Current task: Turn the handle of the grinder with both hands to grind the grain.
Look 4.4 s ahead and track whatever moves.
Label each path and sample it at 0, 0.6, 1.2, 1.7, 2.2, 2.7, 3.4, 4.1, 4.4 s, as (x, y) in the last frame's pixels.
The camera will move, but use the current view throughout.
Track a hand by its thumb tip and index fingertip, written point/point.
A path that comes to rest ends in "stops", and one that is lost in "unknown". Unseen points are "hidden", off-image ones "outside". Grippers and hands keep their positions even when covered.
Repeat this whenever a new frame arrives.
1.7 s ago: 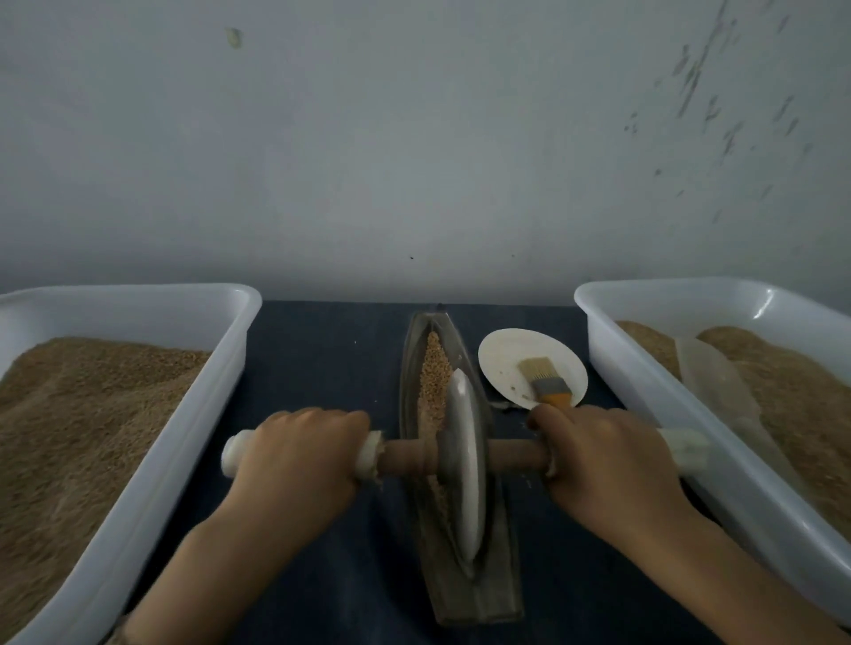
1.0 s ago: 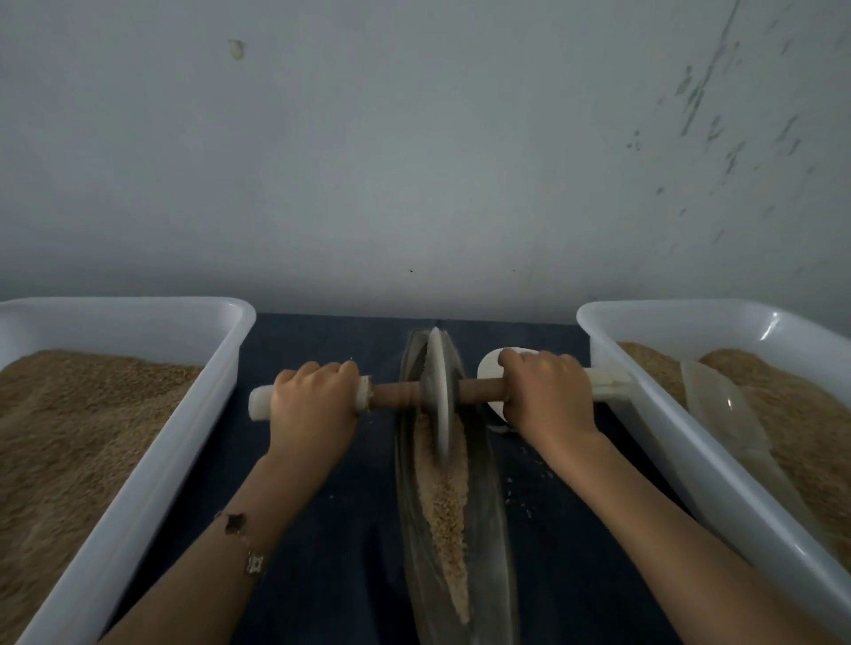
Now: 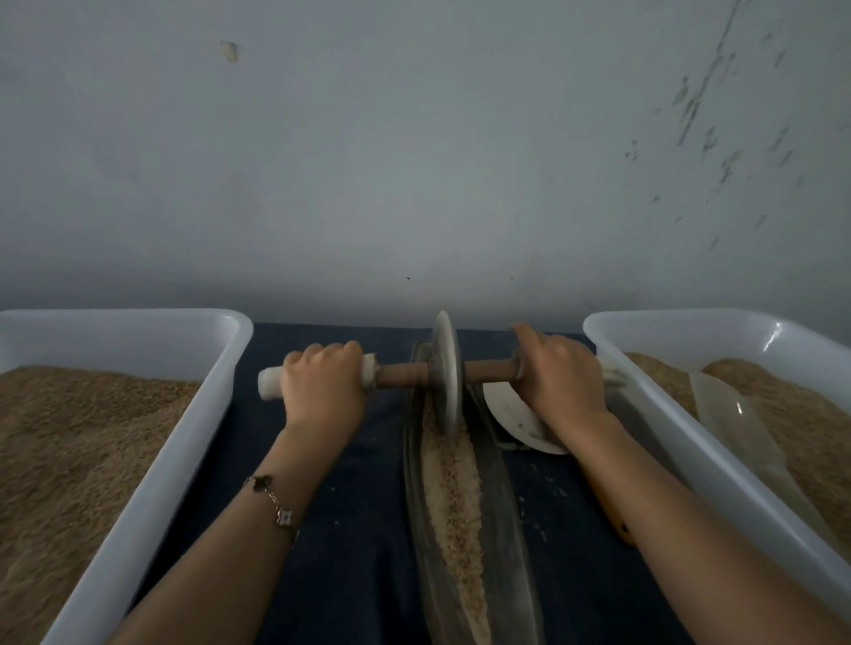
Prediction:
metal grinding wheel with wooden axle handle: (445, 374) (480, 529) (439, 385) (478, 520) (453, 400) (461, 471) (449, 404) (466, 481) (450, 412)
left hand: (351, 371)/(349, 370) (350, 547)/(333, 548) (347, 397)/(346, 398) (326, 555)/(330, 553) (350, 396)/(350, 395) (347, 473)/(342, 467) (353, 402)/(350, 401) (336, 511)/(332, 500) (349, 407)/(346, 407)
right hand: (529, 365)/(523, 346) (574, 542)/(554, 489) (531, 371)/(519, 353) (586, 530)/(574, 502) (527, 400)/(524, 393) (556, 472)/(544, 453) (538, 401)/(534, 393) (574, 483)/(566, 465) (540, 410)/(539, 403)

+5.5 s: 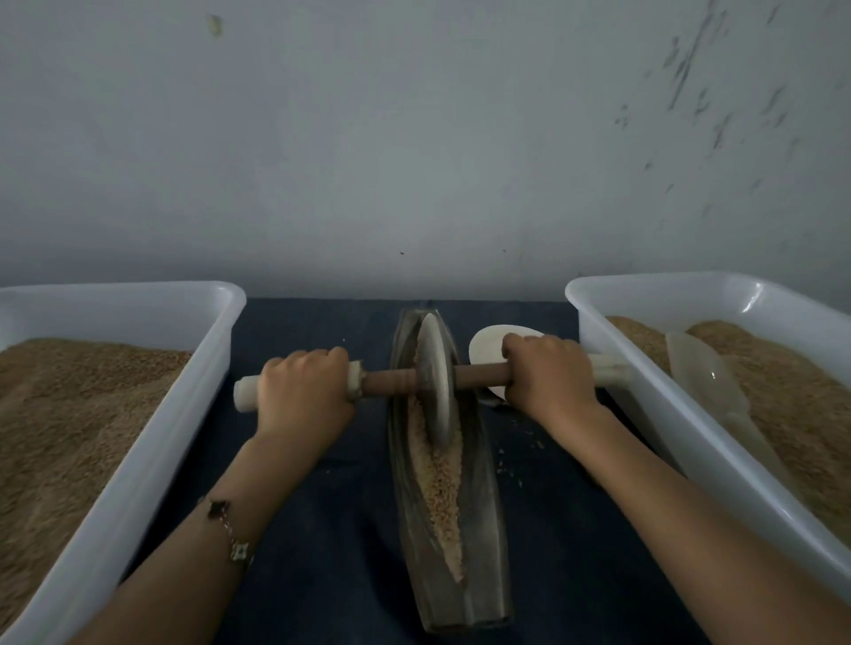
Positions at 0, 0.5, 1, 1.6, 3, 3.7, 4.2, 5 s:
metal grinding wheel with wooden axle handle: (435, 379) (453, 463) (436, 380) (447, 440) (458, 460) (431, 403) (443, 443) (452, 454)
left hand: (340, 382)/(332, 380) (321, 502)/(317, 485) (339, 392)/(336, 387) (316, 479)/(321, 458) (349, 457)/(329, 464) (344, 408)/(335, 410) (326, 480)/(321, 464) (321, 490)/(312, 477)
right hand: (509, 373)/(511, 364) (577, 475)/(561, 445) (516, 365)/(504, 353) (569, 451)/(553, 421) (544, 477)/(522, 429) (523, 392)/(515, 374) (561, 436)/(549, 412) (560, 453)/(548, 433)

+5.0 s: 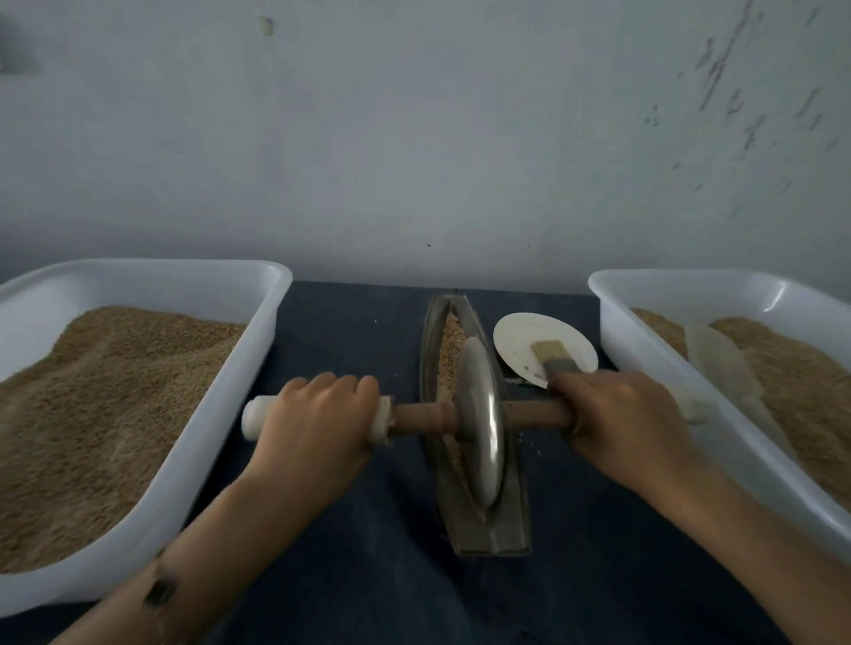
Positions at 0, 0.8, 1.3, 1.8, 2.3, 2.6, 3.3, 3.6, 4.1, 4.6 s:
metal grinding wheel with wooden axle handle: (479, 418) (455, 360) (477, 427) (460, 341) (486, 428) (461, 368) (488, 431) (464, 369) (463, 378) (469, 390)
left hand: (360, 443)/(356, 426) (373, 362)/(368, 360) (350, 461)/(349, 446) (374, 339)/(374, 331) (352, 454)/(362, 434) (368, 368)/(365, 365) (347, 454)/(359, 439) (363, 380)/(366, 371) (370, 382)/(366, 374) (365, 405)/(369, 395)
right hand: (578, 424)/(568, 404) (542, 362)/(542, 353) (587, 418)/(576, 404) (543, 338)/(536, 335) (591, 446)/(587, 429) (540, 361)/(545, 360) (607, 444)/(593, 427) (561, 370)/(560, 368) (568, 379)/(562, 377) (565, 397)/(564, 390)

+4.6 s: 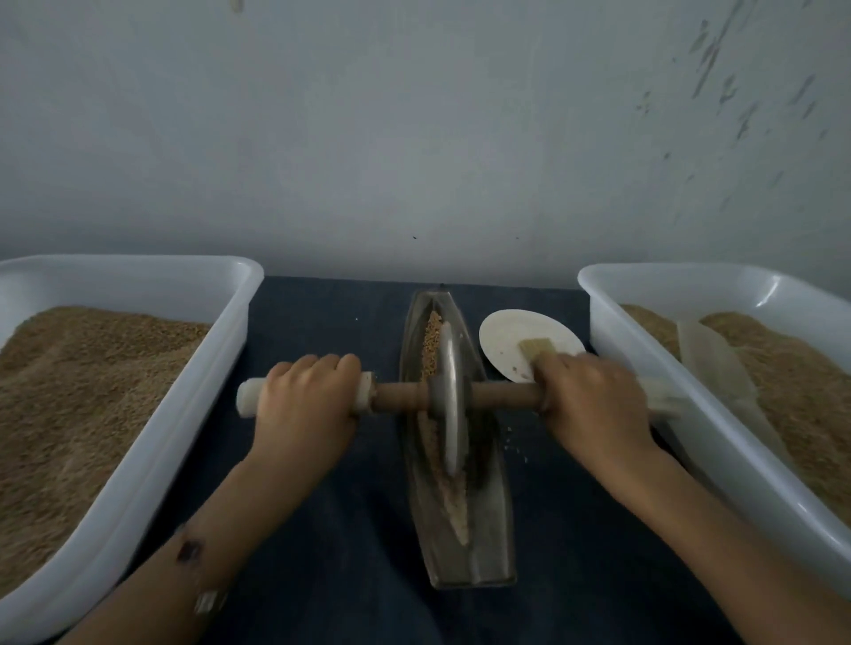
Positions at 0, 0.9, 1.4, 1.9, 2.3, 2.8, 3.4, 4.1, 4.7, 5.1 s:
metal grinding wheel with wooden axle handle: (452, 396) (470, 444) (443, 326) (459, 425) (448, 389) (451, 353) (456, 417) (454, 400) (439, 361) (438, 365)
left hand: (341, 413)/(343, 404) (316, 478)/(321, 462) (346, 328)/(344, 325) (335, 446)/(335, 437) (356, 402)/(352, 397) (369, 350)/(369, 336) (339, 447)/(342, 435) (348, 420)/(347, 402) (362, 365)/(349, 361) (360, 369)/(350, 362)
right hand: (553, 401)/(552, 395) (594, 469)/(589, 453) (535, 314)/(530, 307) (577, 433)/(565, 409) (513, 389)/(505, 366) (507, 354)/(506, 336) (543, 410)/(542, 403) (541, 398)/(537, 391) (533, 359)/(524, 344) (530, 362)/(525, 354)

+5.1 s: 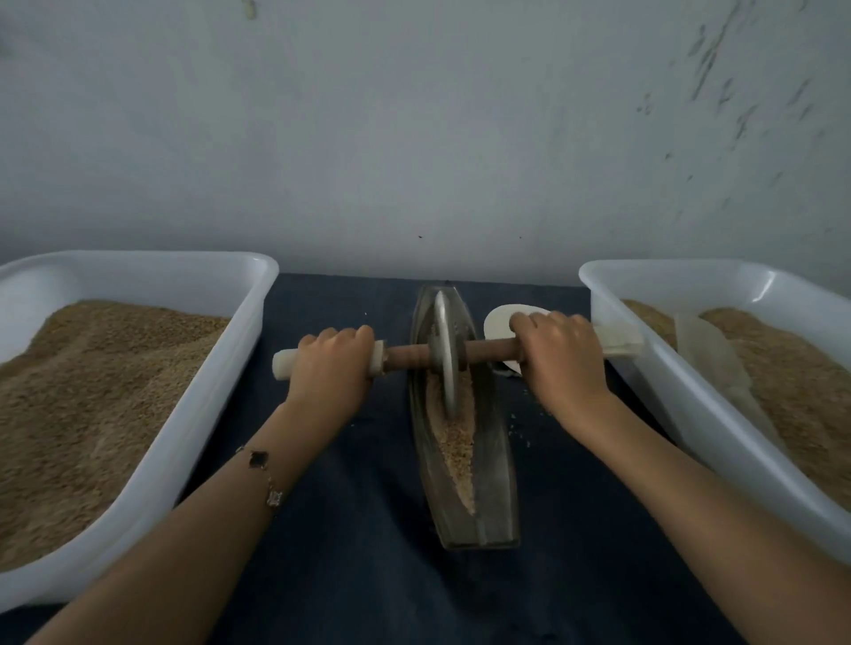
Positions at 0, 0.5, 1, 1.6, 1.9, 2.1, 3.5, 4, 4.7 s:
metal grinding wheel with wooden axle handle: (445, 354) (468, 404) (449, 312) (464, 406) (450, 327) (447, 314) (446, 342) (461, 401) (450, 386)
left hand: (371, 357)/(362, 351) (350, 412)/(355, 406) (372, 314)/(368, 306) (349, 444)/(353, 419) (371, 326)/(368, 321) (375, 315)/(367, 312) (369, 347)/(364, 344) (365, 434)/(363, 410) (360, 426)/(359, 404)
right hand: (533, 352)/(527, 343) (567, 423)/(551, 389) (535, 304)/(527, 302) (582, 427)/(567, 399) (546, 324)/(537, 316) (550, 313)/(539, 307) (512, 339)/(511, 331) (547, 416)/(539, 397) (534, 391)/(525, 370)

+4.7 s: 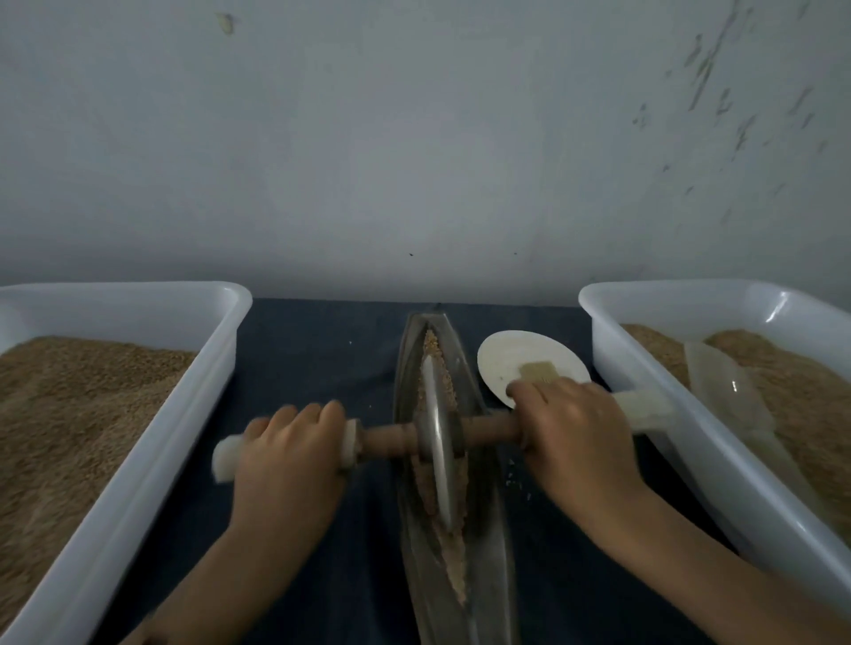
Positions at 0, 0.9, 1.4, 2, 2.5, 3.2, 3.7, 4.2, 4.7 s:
metal grinding wheel with wooden axle handle: (439, 436) (441, 374) (460, 486) (439, 368) (464, 487) (438, 358) (460, 491) (438, 340) (446, 433)
left hand: (338, 483)/(334, 463) (353, 373)/(346, 368) (310, 527)/(316, 501) (345, 369)/(342, 366) (310, 489)/(304, 498) (340, 361)/(339, 361) (297, 538)/(303, 510) (343, 339)/(340, 337) (329, 471)/(327, 450)
right hand: (533, 439)/(523, 417) (508, 368)/(506, 357) (581, 522)/(562, 483) (526, 361)/(519, 356) (584, 499)/(565, 455) (524, 351)/(520, 345) (593, 530)/(562, 467) (524, 335)/(518, 305) (568, 447)/(557, 425)

